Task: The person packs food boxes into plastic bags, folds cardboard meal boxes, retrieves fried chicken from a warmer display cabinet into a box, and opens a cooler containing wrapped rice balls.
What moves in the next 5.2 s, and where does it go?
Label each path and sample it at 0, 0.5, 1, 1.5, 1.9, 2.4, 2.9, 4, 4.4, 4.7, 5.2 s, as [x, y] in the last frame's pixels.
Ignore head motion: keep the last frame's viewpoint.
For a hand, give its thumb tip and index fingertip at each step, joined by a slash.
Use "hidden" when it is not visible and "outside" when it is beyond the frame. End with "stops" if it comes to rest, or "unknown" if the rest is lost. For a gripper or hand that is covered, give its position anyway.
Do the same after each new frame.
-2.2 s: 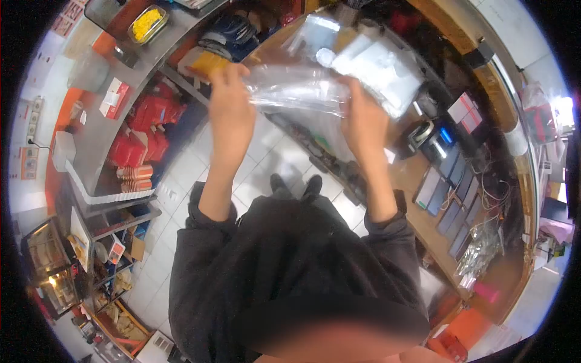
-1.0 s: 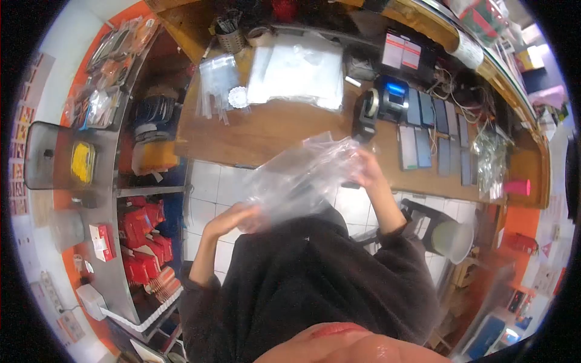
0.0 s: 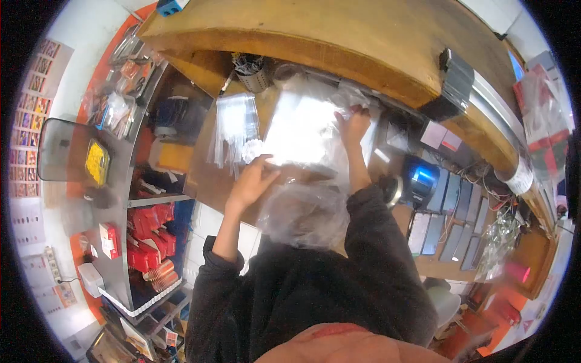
clear plastic bag: [304, 214] [304, 214] [288, 208] [163, 242] [163, 242] [163, 242] [163, 242] [279, 219] [283, 226] [250, 245] [242, 238]
closed red and white food box: [110, 240] [110, 240] [110, 240] [110, 240] [109, 235] [120, 228] [154, 174] [297, 213] [298, 213] [273, 216] [272, 216]
left hand: [278, 173]/[271, 158] [342, 114]/[341, 110] [296, 121]/[302, 114] [158, 224]/[162, 218] [144, 253]/[146, 248] [140, 259]/[142, 255] [138, 214]/[142, 209] [266, 209]/[260, 193] [256, 220]/[258, 207] [207, 230]/[204, 222] [228, 250]/[225, 240]
right hand: [347, 110]/[352, 111] [358, 118]/[356, 120] [292, 210]/[296, 201] [184, 184]/[187, 183] [106, 234]/[95, 234] [110, 240]/[102, 228] [145, 193]/[133, 143] [285, 234]/[280, 200] [348, 232]/[353, 220] [334, 279]/[340, 278] [256, 245]/[251, 231]

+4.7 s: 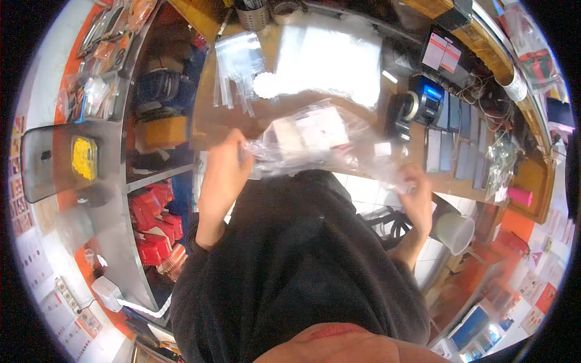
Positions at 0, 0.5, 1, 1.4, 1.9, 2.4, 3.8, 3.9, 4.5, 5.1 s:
clear plastic bag: [318, 145] [296, 150] [300, 165] [328, 162] [281, 141] [268, 148] [327, 135] [327, 135] [347, 143] [310, 122]
closed red and white food box: [310, 133] [301, 138] [306, 151] [318, 154] [291, 133] [284, 134] [327, 139] [334, 149] [344, 137] [308, 116]
left hand: [249, 155]/[244, 145] [279, 173]/[273, 161] [260, 133]/[265, 125] [287, 147]/[298, 145] [218, 118]/[216, 114] [211, 178]/[205, 172] [320, 144]/[323, 130] [328, 150]/[329, 137] [354, 142]/[350, 123] [307, 109]/[303, 108]
right hand: [395, 179]/[401, 177] [299, 169]/[291, 153] [307, 170]/[293, 137] [314, 172]/[304, 133] [289, 147]/[274, 128] [375, 142]/[373, 129] [392, 169]/[403, 125] [370, 177]/[379, 128] [327, 141]/[320, 137] [388, 51]/[389, 50]

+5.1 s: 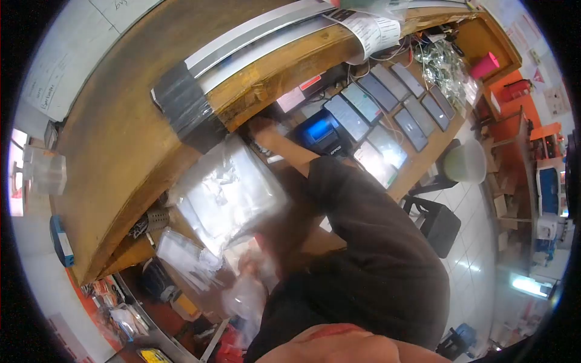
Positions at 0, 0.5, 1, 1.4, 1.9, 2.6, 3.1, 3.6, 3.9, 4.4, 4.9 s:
clear plastic bag: [249, 283] [237, 272] [241, 285] [254, 273] [251, 276] [254, 285] [267, 265] [253, 268] [261, 265] [275, 260] [270, 258]
closed red and white food box: [251, 260] [256, 259] [270, 276] [270, 275] [275, 278] [284, 283] [274, 260] [266, 257] [263, 258] [262, 264] [261, 263]
left hand: [242, 269]/[242, 263] [238, 254]/[244, 246] [245, 265]/[256, 260] [255, 261]/[257, 261] [262, 270]/[260, 271] [256, 268]/[261, 258] [274, 266]/[270, 260] [258, 269]/[258, 266] [273, 263]/[262, 261] [285, 265]/[275, 253] [281, 265]/[271, 254]
right hand: [254, 132]/[255, 130] [247, 183]/[245, 178] [268, 266]/[259, 263] [294, 297]/[293, 292] [278, 300]/[280, 302] [276, 270]/[272, 264] [270, 280]/[269, 287] [275, 271]/[271, 276] [281, 265]/[283, 267] [284, 257]/[283, 256] [284, 257]/[282, 258]

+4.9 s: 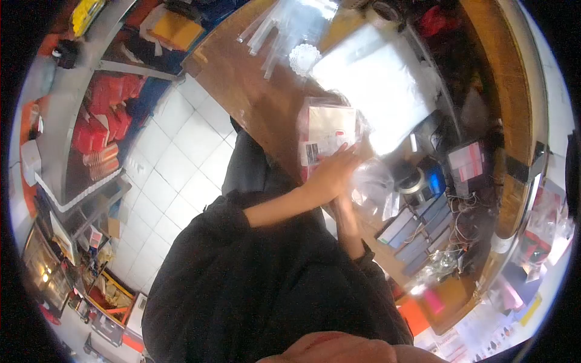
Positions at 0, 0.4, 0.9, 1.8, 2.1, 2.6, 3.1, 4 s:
clear plastic bag: [343, 152] [334, 140] [320, 122] [321, 129] [320, 131] [318, 130] [331, 140] hidden
left hand: [348, 173]/[363, 162] [348, 162]/[349, 154] [329, 131]/[322, 129] [331, 139]/[328, 125] [332, 135]/[330, 126] [333, 137]/[331, 128] [334, 146]/[334, 138] [60, 56]/[51, 66]
right hand: [339, 167]/[335, 162] [331, 163]/[327, 158] [322, 159]/[315, 157] [339, 147]/[341, 143] [338, 148]/[339, 145] [339, 144]/[340, 140] [348, 142]/[351, 137] unknown

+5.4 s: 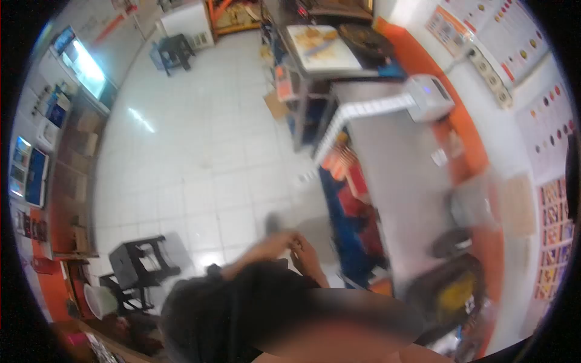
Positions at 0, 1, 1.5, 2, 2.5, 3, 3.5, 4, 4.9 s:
left hand: [294, 244]/[299, 240] [215, 26]/[218, 30] outside unknown
right hand: [293, 251]/[292, 245] [254, 11]/[257, 13] outside unknown

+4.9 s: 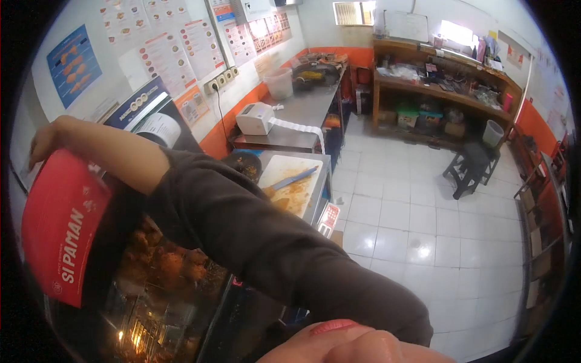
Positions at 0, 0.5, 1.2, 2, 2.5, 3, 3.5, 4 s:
flat red Si Paman cardboard box blank: hidden hidden [396, 81] [429, 79] [445, 73] [450, 69] [446, 68] [440, 65]

